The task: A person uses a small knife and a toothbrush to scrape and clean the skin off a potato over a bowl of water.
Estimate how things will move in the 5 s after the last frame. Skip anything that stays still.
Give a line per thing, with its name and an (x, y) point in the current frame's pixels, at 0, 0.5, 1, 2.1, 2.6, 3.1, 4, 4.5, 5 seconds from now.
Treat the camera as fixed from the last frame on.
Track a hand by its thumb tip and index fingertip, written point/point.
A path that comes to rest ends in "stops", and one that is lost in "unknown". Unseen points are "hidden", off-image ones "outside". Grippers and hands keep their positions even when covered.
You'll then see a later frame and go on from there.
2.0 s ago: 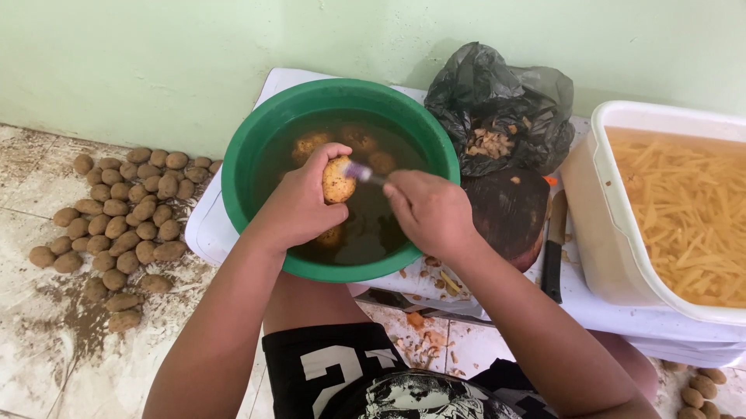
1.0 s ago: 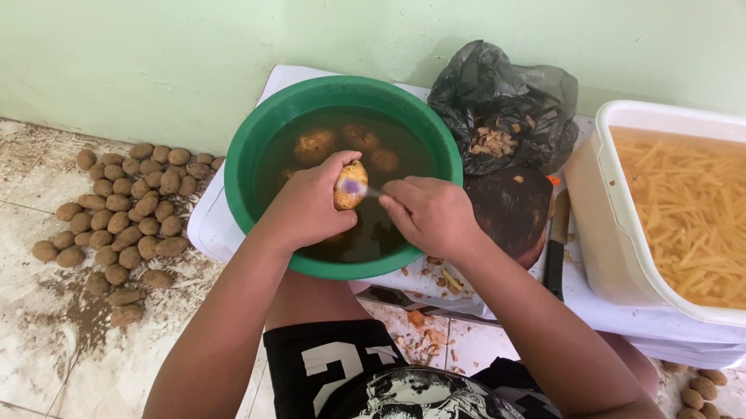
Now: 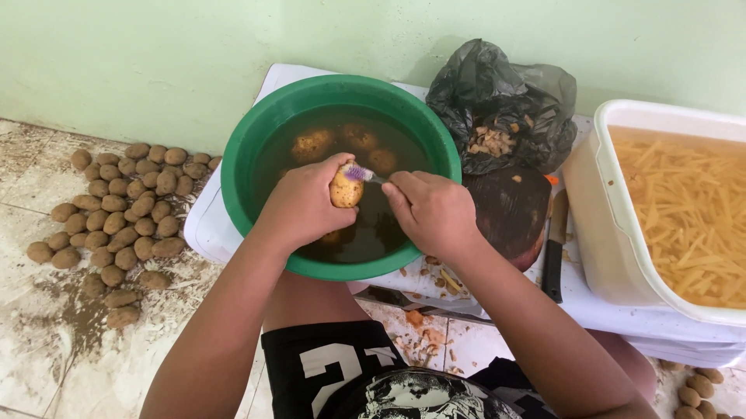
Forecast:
toothbrush with purple and white bristles: (368, 177) (359, 196) (369, 182) (371, 184) (375, 189) (381, 173) (382, 178) (383, 174) (378, 188)
left hand: (360, 216)/(350, 160) (364, 216)/(352, 162) (364, 204)/(355, 161) (357, 218)/(354, 172) (361, 214)/(355, 174) (357, 201)/(360, 166) (321, 185)/(336, 153) (330, 191)/(332, 157) (358, 216)/(349, 163)
right hand: (388, 189)/(391, 189) (377, 201)/(380, 200) (386, 194)/(389, 194) (390, 195)/(394, 197) (392, 197)/(395, 198) (399, 188)/(401, 190) (401, 191)/(406, 196) (400, 190)/(407, 195) (393, 195)/(404, 207)

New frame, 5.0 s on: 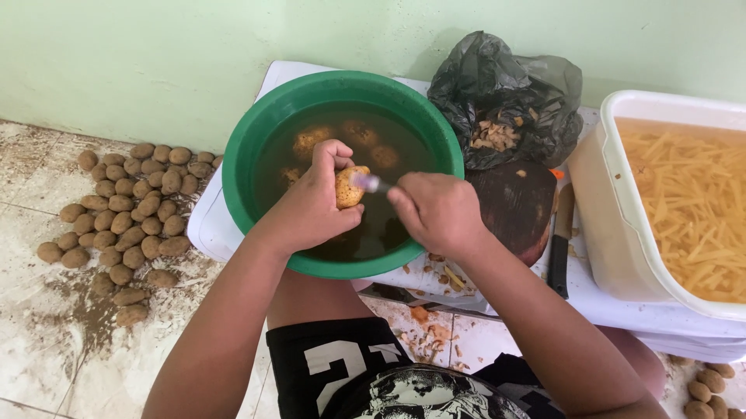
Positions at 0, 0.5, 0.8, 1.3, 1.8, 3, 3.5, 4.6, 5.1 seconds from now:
toothbrush with purple and white bristles: (378, 185) (371, 187) (364, 200) (378, 174) (366, 204) (379, 177) (379, 177) (382, 172) (387, 164)
left hand: (359, 214)/(348, 160) (358, 208)/(348, 158) (357, 207)/(349, 157) (365, 207)/(359, 165) (368, 215)/(365, 178) (365, 211)/(352, 166) (369, 212)/(358, 164) (370, 204)/(369, 167) (345, 165)/(367, 169)
right hand: (393, 192)/(405, 204) (389, 193)/(402, 202) (382, 201)/(397, 208) (394, 187)/(403, 195) (383, 206)/(399, 211) (396, 189)/(406, 195) (394, 189)/(408, 196) (395, 187)/(410, 193) (399, 182)/(414, 190)

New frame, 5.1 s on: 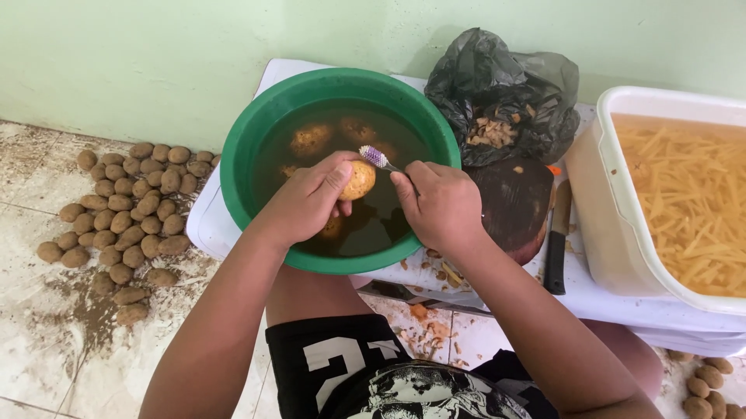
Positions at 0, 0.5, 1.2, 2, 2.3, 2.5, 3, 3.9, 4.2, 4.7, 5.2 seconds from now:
yellow potato: (357, 179) (369, 208) (348, 174) (335, 170) (334, 171) (332, 170) (340, 181) (344, 179) (346, 181) (343, 184) (341, 177)
toothbrush with purple and white bristles: (384, 162) (387, 159) (382, 162) (372, 155) (361, 161) (350, 188) (365, 166) (355, 195) (353, 202) (367, 169) (364, 179)
left hand: (341, 163)/(364, 167) (373, 225)/(373, 193) (359, 204)/(351, 155) (355, 199)/(342, 156) (359, 190)/(339, 155) (348, 200)/(333, 153) (351, 210)/(345, 138) (359, 211)/(357, 141) (360, 214)/(359, 139) (358, 213)/(353, 138) (355, 202)/(351, 155)
right hand: (395, 180)/(410, 188) (402, 174)/(414, 185) (396, 173)/(408, 182) (394, 174)/(397, 175) (377, 168)/(393, 181) (366, 191)/(387, 198) (379, 175)/(402, 189) (366, 198)/(392, 203) (365, 203)/(391, 207) (379, 176)/(402, 192) (377, 184)/(398, 195)

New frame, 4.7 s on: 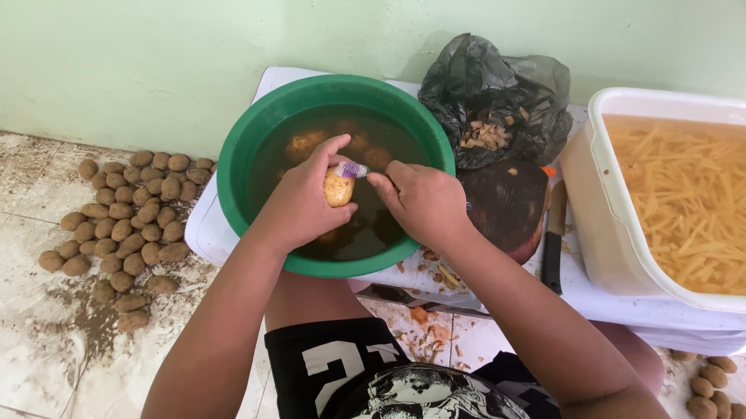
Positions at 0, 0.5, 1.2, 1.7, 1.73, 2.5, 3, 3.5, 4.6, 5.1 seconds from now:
toothbrush with purple and white bristles: (362, 172) (360, 182) (359, 182) (360, 181) (354, 197) (354, 198) (370, 165) (358, 189) stops
left hand: (354, 216)/(347, 142) (351, 205)/(346, 158) (343, 204)/(342, 148) (343, 209)/(344, 152) (343, 208)/(342, 153) (359, 207)/(352, 165) (356, 204)/(347, 163) (346, 203)/(345, 161) (355, 217)/(350, 155) (343, 205)/(347, 151)
right hand: (374, 179)/(397, 194) (372, 186)/(394, 197) (371, 187)/(393, 195) (372, 188)/(396, 196) (371, 189)/(395, 196) (364, 202)/(387, 205) (381, 177)/(396, 184) (369, 193)/(388, 195) stops

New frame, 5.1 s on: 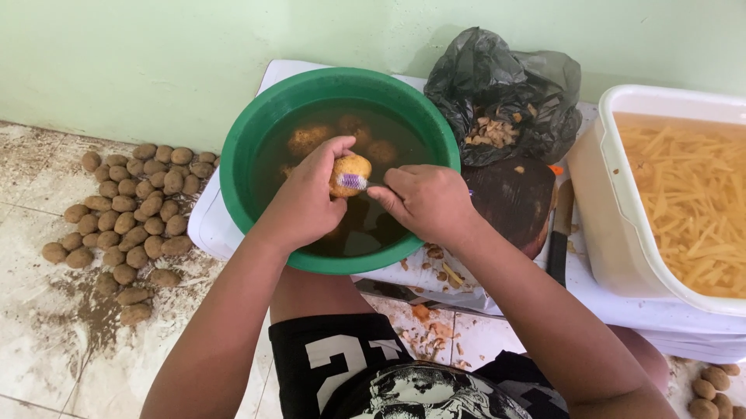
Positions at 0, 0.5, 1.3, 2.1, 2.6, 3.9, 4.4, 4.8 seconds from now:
yellow potato: (350, 173) (344, 177) (352, 177) (350, 183) (337, 185) (337, 174) stops
toothbrush with purple and white bristles: (362, 184) (373, 168) (359, 199) (370, 168) (371, 180) (363, 168) (370, 157) (377, 151)
left hand: (346, 202)/(351, 147) (363, 201)/(352, 149) (366, 205)/(357, 157) (364, 206)/(353, 162) (342, 206)/(333, 172) (358, 193)/(327, 163) (358, 193)/(338, 155) (359, 198)/(346, 155)
right hand: (373, 188)/(398, 198) (382, 178)/(406, 187) (368, 203)/(397, 206) (380, 174)/(408, 193) (395, 187)/(406, 198) (385, 175)/(385, 171) (389, 169)/(386, 165) (395, 167)/(394, 158)

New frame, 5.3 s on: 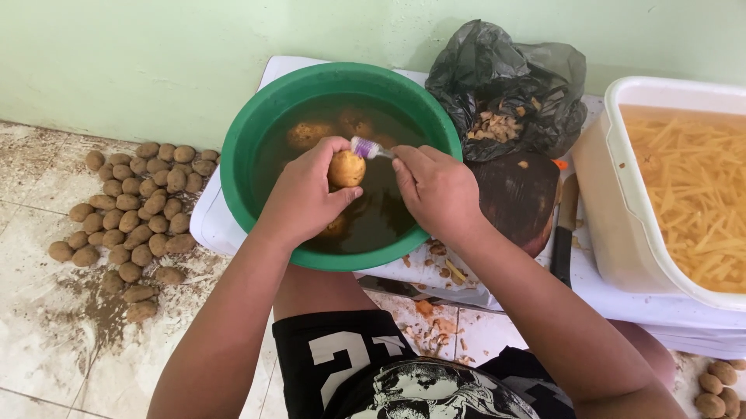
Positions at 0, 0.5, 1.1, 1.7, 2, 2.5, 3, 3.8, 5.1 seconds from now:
yellow potato: (346, 169) (342, 166) (340, 171) (336, 166) (337, 171) (341, 178) (340, 182) (341, 163) (371, 178)
toothbrush with purple and white bristles: (377, 151) (371, 160) (378, 152) (367, 153) (368, 152) (368, 163) (372, 175) (357, 179) (371, 209)
left hand: (361, 193)/(350, 147) (358, 189)/(349, 144) (358, 195)/(345, 153) (352, 192)/(338, 147) (347, 201)/(343, 155) (345, 207)/(340, 148) (344, 213)/(341, 156) (357, 195)/(346, 143) (384, 208)/(371, 159)
right hand: (398, 163)/(395, 156) (391, 171)/(388, 163) (410, 168)/(395, 154) (391, 171)/(394, 156) (394, 170)/(396, 160) (394, 177)/(396, 168) (393, 184)/(398, 178) (383, 187)/(385, 173) (378, 205)/(373, 156)

